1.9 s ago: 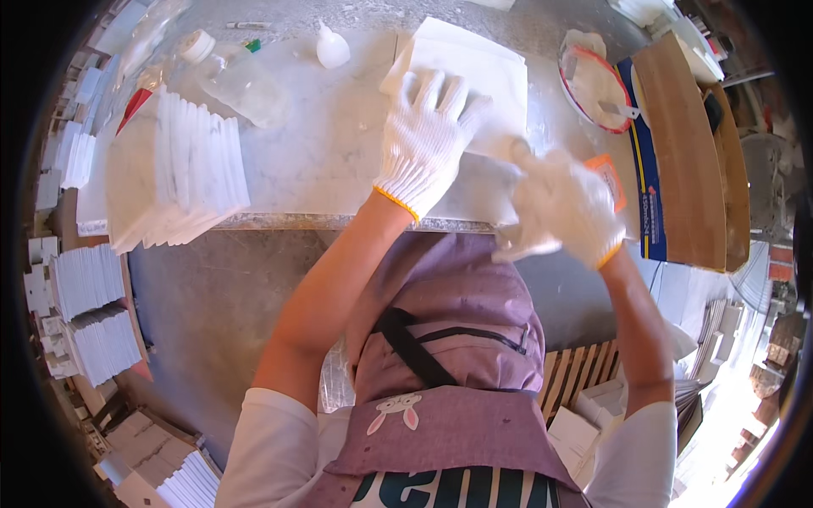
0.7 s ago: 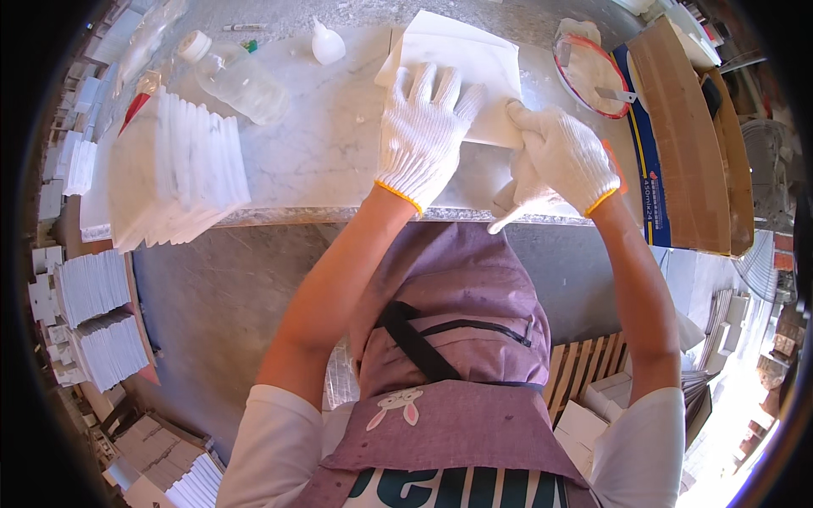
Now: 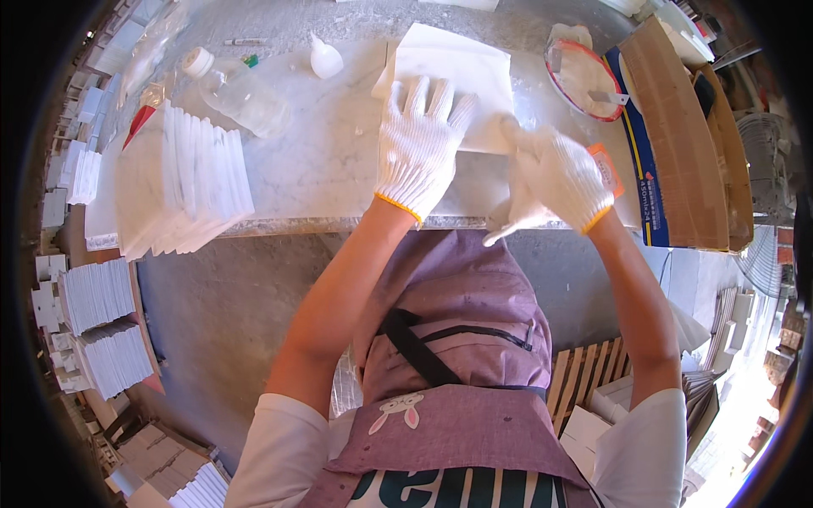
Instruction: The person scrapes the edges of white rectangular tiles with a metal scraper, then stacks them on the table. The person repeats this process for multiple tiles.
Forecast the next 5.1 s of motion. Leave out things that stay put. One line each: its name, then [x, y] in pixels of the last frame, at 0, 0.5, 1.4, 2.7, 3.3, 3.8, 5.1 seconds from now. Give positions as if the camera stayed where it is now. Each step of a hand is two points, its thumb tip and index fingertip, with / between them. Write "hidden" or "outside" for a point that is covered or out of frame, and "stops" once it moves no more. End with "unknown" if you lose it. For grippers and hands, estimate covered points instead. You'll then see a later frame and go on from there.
loose white work glove: [523, 203] [521, 200] [524, 207] [519, 227] [514, 196] [525, 221] [532, 147]
left hand: [440, 131]/[471, 98] [443, 131]/[470, 100] [439, 143]/[472, 103] [438, 143]/[470, 104] [439, 140]/[472, 102] [440, 143]/[471, 103] [448, 149]/[479, 112]
right hand: [503, 213]/[516, 152] [529, 167]/[525, 133] [509, 213]/[518, 140] [509, 183]/[509, 165] [505, 167]/[509, 144] [511, 180]/[515, 152] [502, 146]/[488, 72]

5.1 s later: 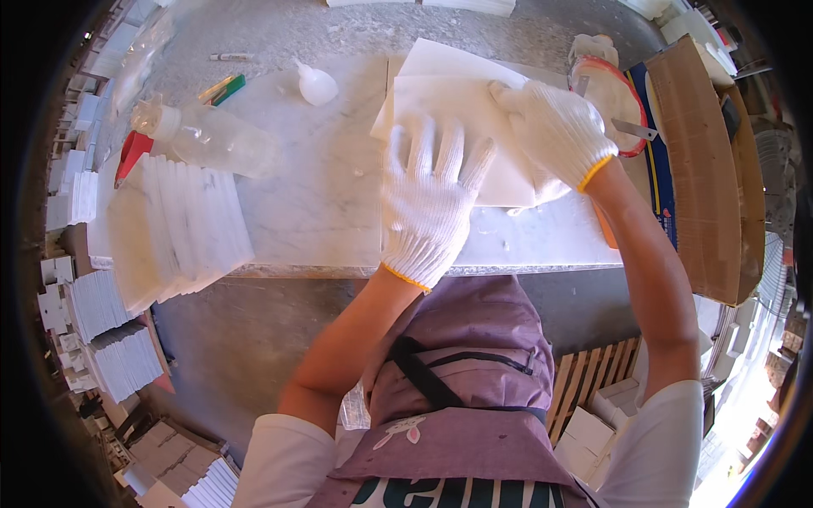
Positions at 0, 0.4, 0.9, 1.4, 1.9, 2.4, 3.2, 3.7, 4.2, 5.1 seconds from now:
loose white work glove: [544, 182] [547, 178] [552, 252] [548, 243] [539, 253] [541, 258] [541, 188] [545, 196] [565, 218] [552, 185]
right hand: [511, 179]/[498, 94] [522, 162]/[507, 100] [530, 248]/[526, 170] [519, 249]/[531, 155] [515, 261]/[530, 190] [517, 269]/[540, 204] [521, 195]/[506, 108] [518, 194]/[502, 115] [521, 215]/[521, 125] [520, 191]/[501, 97]

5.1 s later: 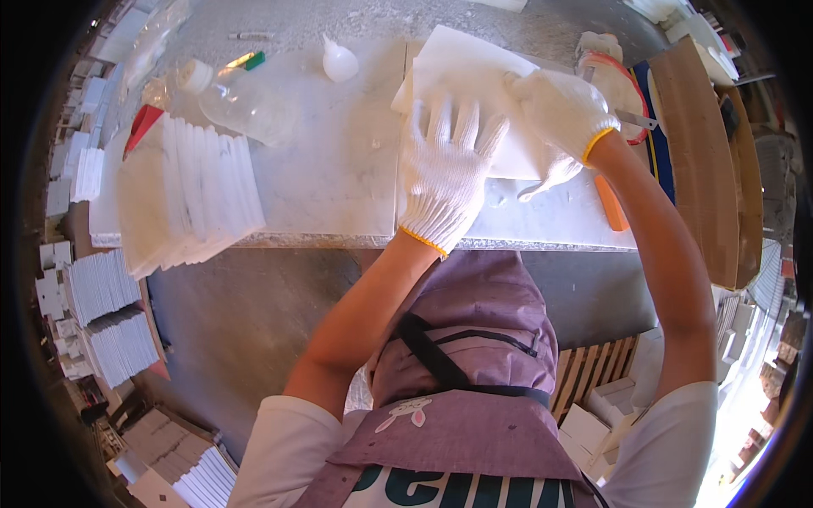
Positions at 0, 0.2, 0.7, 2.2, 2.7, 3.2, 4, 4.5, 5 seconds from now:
white marble tile with faint veins: [474, 117] [474, 117] [474, 117] [474, 117] [474, 117] [474, 117] [475, 120] [503, 248] [533, 272]
loose white work glove: [559, 168] [569, 196] [559, 165] [506, 326] [342, 216] [319, 148] stops
left hand: [474, 161]/[499, 124] [474, 159]/[499, 123] [474, 155]/[501, 120] [505, 337]/[498, 275] [327, 227]/[316, 212] [328, 196]/[278, 167] [387, 239]/[385, 217] [500, 274]/[489, 242] [526, 319]/[519, 283]
right hand: [529, 173]/[514, 84] [531, 135]/[530, 115] [522, 162]/[516, 82] [516, 296]/[519, 249] [556, 265]/[565, 220] [523, 177]/[542, 147] [528, 158]/[542, 120] [505, 289]/[509, 251] [507, 300]/[514, 268]

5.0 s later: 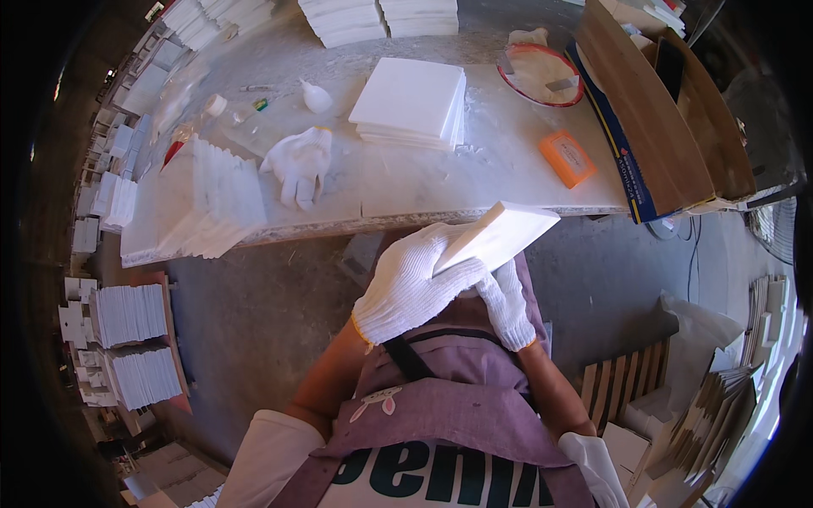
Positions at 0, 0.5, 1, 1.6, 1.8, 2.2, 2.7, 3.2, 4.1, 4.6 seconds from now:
white marble tile with faint veins: [493, 239] [517, 249] [492, 253] [433, 232] [250, 203] [168, 199] [171, 186] stops
left hand: [476, 268]/[465, 237] [501, 263]/[489, 235] [476, 219]/[477, 204] [383, 206]/[381, 182] [193, 210]/[203, 190] [133, 211]/[142, 205] [140, 197]/[126, 189] [348, 305]/[331, 272] [381, 362]/[366, 352] [383, 142]/[386, 113]
right hand: [476, 273]/[484, 247] [494, 287]/[490, 271] [473, 322]/[472, 295] [471, 292]/[464, 252] [456, 280]/[445, 228] [434, 285]/[429, 262] [440, 275]/[437, 263] [446, 270]/[439, 263] [439, 271]/[428, 270] [442, 275]/[433, 264]

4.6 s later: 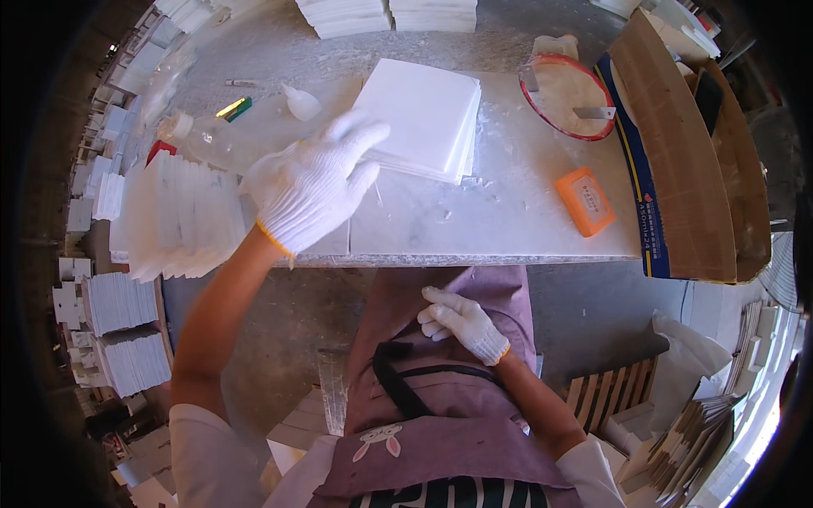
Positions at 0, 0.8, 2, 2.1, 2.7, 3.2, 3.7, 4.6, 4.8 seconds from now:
plain white square tile: [414, 113] [431, 124] [436, 151] [437, 153] [432, 157] [430, 172] [446, 191] [511, 229] [498, 219]
left hand: [376, 173]/[380, 135] [378, 150]/[378, 128] [396, 144]/[364, 109] [398, 146]/[365, 109] [385, 168]/[361, 130] [385, 197]/[357, 161] [415, 219]/[383, 194] [489, 206]/[482, 203] [477, 195]/[460, 203]
right hand: [434, 309]/[426, 291] [481, 181]/[507, 149] [489, 174]/[497, 153] [491, 175]/[498, 154] [492, 192]/[502, 163] [492, 196]/[503, 165] [493, 193]/[500, 167] [593, 223]/[591, 207] [602, 196]/[609, 179]

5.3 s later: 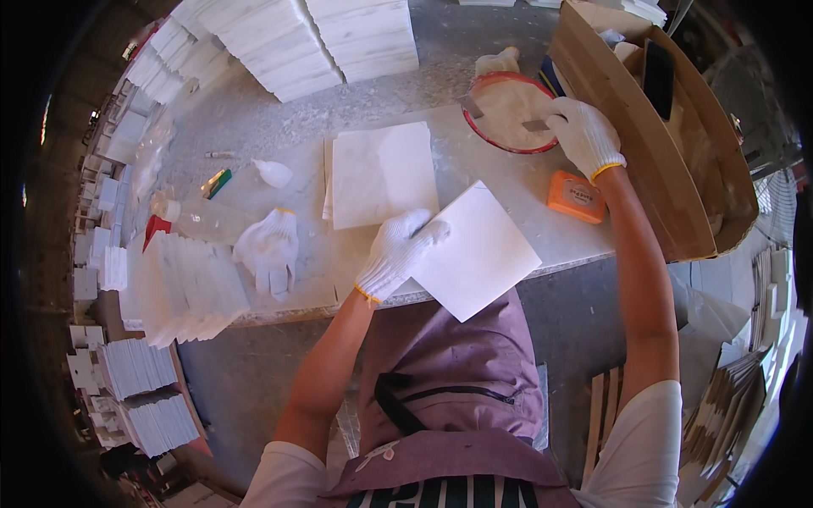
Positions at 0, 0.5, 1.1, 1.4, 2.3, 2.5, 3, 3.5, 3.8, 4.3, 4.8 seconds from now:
flat metal scraper blade: [539, 124] [513, 131] [529, 137] [533, 152] [514, 189] [514, 189] [514, 189] [523, 182] [509, 189] [534, 203] [546, 128]
right hand: [555, 117]/[552, 106] [542, 137]/[538, 130] [544, 139]/[537, 134] [568, 163]/[562, 154] [548, 202]/[544, 188] [548, 203]/[545, 190] [547, 204]/[545, 192] [555, 200]/[550, 189] [543, 202]/[537, 192] [565, 216]/[561, 205] [575, 139]/[571, 129]

